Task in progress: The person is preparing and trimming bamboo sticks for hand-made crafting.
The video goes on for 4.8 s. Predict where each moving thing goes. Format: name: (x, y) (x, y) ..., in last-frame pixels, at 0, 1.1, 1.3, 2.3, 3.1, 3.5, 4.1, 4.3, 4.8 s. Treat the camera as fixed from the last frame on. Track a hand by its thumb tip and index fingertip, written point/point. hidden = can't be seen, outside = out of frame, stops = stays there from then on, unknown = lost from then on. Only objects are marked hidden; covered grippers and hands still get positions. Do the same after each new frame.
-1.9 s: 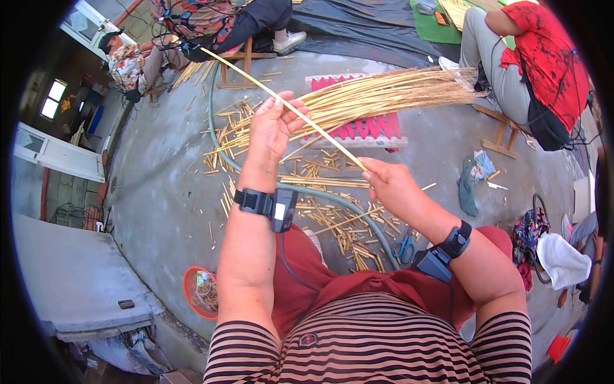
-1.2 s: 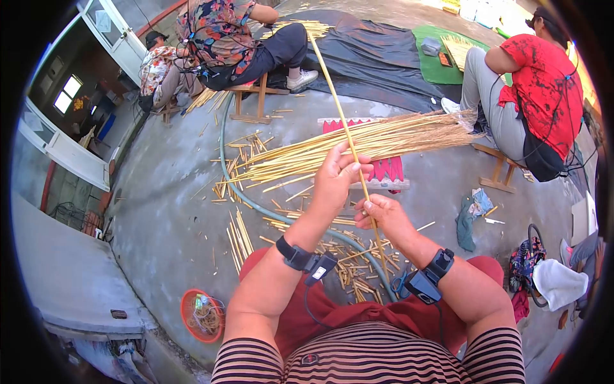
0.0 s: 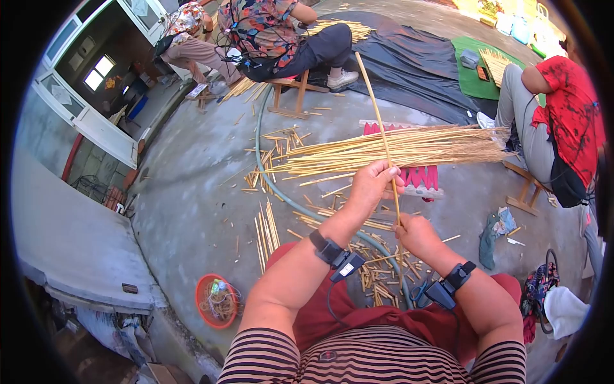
long bamboo stick: (389, 158) (359, 176) (346, 154) (339, 133) (332, 128) (330, 109) (311, 112) (256, 103) (252, 239)
left hand: (392, 167)/(397, 170) (277, 138)/(295, 131) (320, 136)/(337, 132) (353, 150)/(366, 153) (357, 149)/(365, 147) (375, 158)/(384, 155) (353, 145)/(361, 140) (282, 131)/(289, 121) (256, 285)/(256, 277)
right hand: (396, 228)/(401, 227) (419, 212)/(416, 205) (410, 213)/(405, 212) (398, 208)/(392, 207) (401, 199)/(400, 202) (398, 197)/(395, 196) (391, 198)/(388, 188) (383, 214)/(382, 195) (402, 255)/(401, 245)

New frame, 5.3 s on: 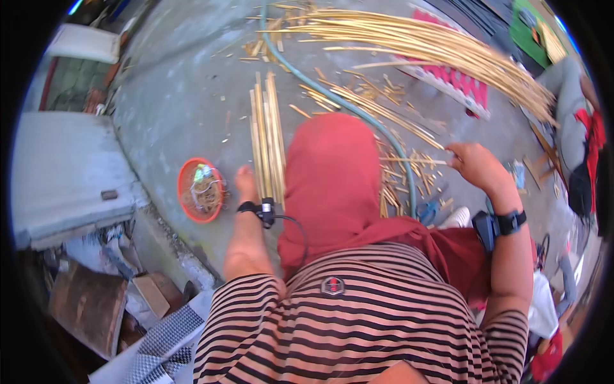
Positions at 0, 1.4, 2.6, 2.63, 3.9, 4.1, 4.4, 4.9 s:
long bamboo stick: hidden hidden (462, 16) (462, 14) (473, 55) (445, 39) (445, 35) (453, 14)
left hand: (248, 171)/(247, 164) (408, 169)/(407, 166) (468, 20)/(467, 21) (469, 22)/(469, 23) (472, 30)/(475, 32) (441, 9)/(444, 14) (436, 9)/(438, 12) (462, 21)/(466, 25)
right hand: (452, 163)/(450, 149) (482, 216)/(480, 207) (508, 95)/(485, 89) (504, 92)/(482, 87) (481, 83)/(458, 90) (477, 87)/(449, 97) (477, 91)/(449, 105) (481, 99)/(455, 109)

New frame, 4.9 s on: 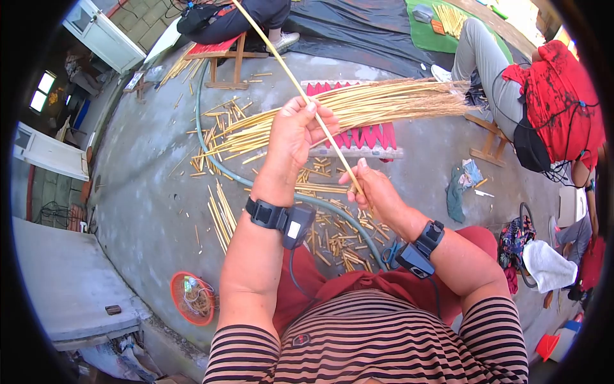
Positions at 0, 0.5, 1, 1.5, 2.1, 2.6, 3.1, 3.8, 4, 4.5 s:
long bamboo stick: (307, 101) (302, 106) (342, 110) (344, 131) (317, 144) (325, 155) (339, 152) (317, 144) (303, 142) (311, 153)
left hand: (315, 104)/(320, 105) (296, 96)/(312, 100) (350, 124)/(357, 127) (352, 136)/(350, 129) (306, 107)/(313, 109) (293, 101)/(300, 95) (295, 107)/(301, 107) (296, 112)/(301, 113) (279, 116)/(283, 114) (283, 121)/(288, 119)
right hand: (362, 160)/(344, 182) (351, 178)/(343, 193) (362, 169)/(357, 165) (348, 185)/(343, 174) (343, 196)/(347, 191) (342, 189)/(338, 185) (348, 180)/(344, 176) (354, 160)/(337, 174) (349, 173)/(331, 189) (347, 186)/(335, 193)

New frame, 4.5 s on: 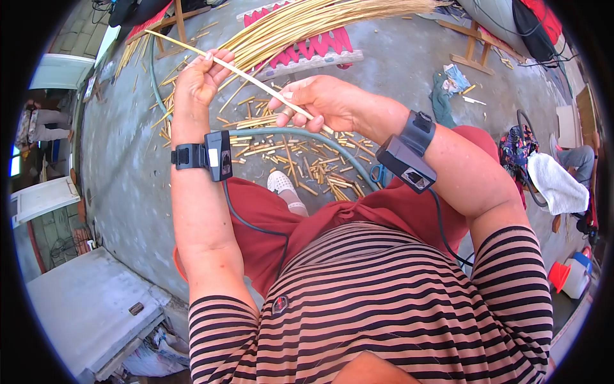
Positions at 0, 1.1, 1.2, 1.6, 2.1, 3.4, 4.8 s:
long bamboo stick: (242, 74) (147, 154) (153, 158) (172, 127) (186, 127) (222, 138) (226, 143)
blue-handled scissors: (380, 174) (380, 174) (380, 160) (379, 152) (341, 151) (341, 120) (347, 131)
left hand: (210, 55)/(216, 51) (210, 116)/(216, 104) (219, 117)/(222, 103) (227, 78)/(235, 63) (232, 83)/(239, 64) (285, 102)/(304, 85) (279, 117)/(307, 104)
right hand: (284, 95)/(275, 107) (376, 177)/(387, 158) (378, 176)/(392, 156) (379, 171)/(388, 157) (342, 168)/(345, 151) (336, 136)/(335, 119) (333, 151)/(336, 133)

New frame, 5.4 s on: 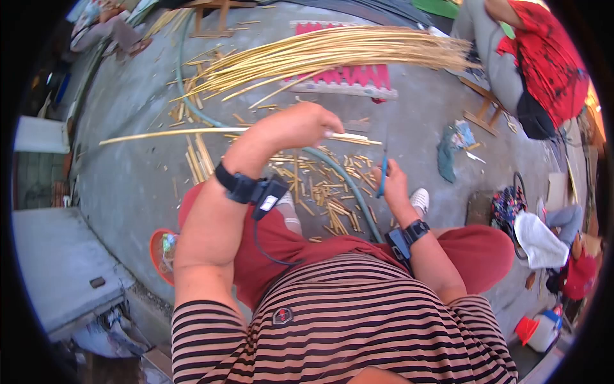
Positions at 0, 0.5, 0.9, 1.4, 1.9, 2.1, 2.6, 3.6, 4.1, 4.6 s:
long bamboo stick: (240, 130) (215, 119) (225, 97) (253, 80) (266, 49) (268, 44) (312, 23) (196, 184) hidden hidden
left hand: (329, 134)/(342, 135) (320, 150)/(329, 149) (336, 135)/(340, 135) (313, 112)/(312, 113) (277, 32)/(290, 32) (266, 22)/(285, 21) (307, 13)/(328, 27) (204, 212)/(200, 205) (174, 72)/(173, 65) (341, 70)/(341, 57)
right hand: (376, 170)/(380, 168) (386, 178)/(391, 170) (353, 142)/(350, 135) (357, 139)/(355, 126) (326, 125)/(330, 133) (325, 118)/(327, 132) (330, 112)/(328, 101) (334, 154)/(329, 153) (351, 175)/(339, 171) (374, 183)/(363, 175)

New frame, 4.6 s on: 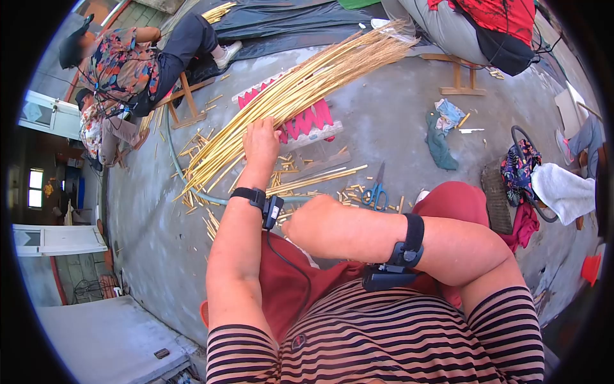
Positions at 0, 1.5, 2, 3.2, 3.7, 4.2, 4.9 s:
small bunch of cut bamboo sticks: (312, 180) (312, 180) (312, 180) (312, 180) (319, 184) (324, 184) (282, 143)
left hand: (278, 132)/(272, 121) (229, 127)/(239, 118) (248, 120)/(253, 111) (302, 186)/(301, 182) (315, 187)/(318, 182) (315, 191)/(319, 184) (296, 182)/(306, 167)
right hand: (314, 239)/(307, 233) (260, 118)/(252, 124) (300, 191)/(302, 180) (399, 183)/(384, 159) (372, 218)/(360, 196) (351, 223)/(347, 207) (276, 130)/(272, 121)

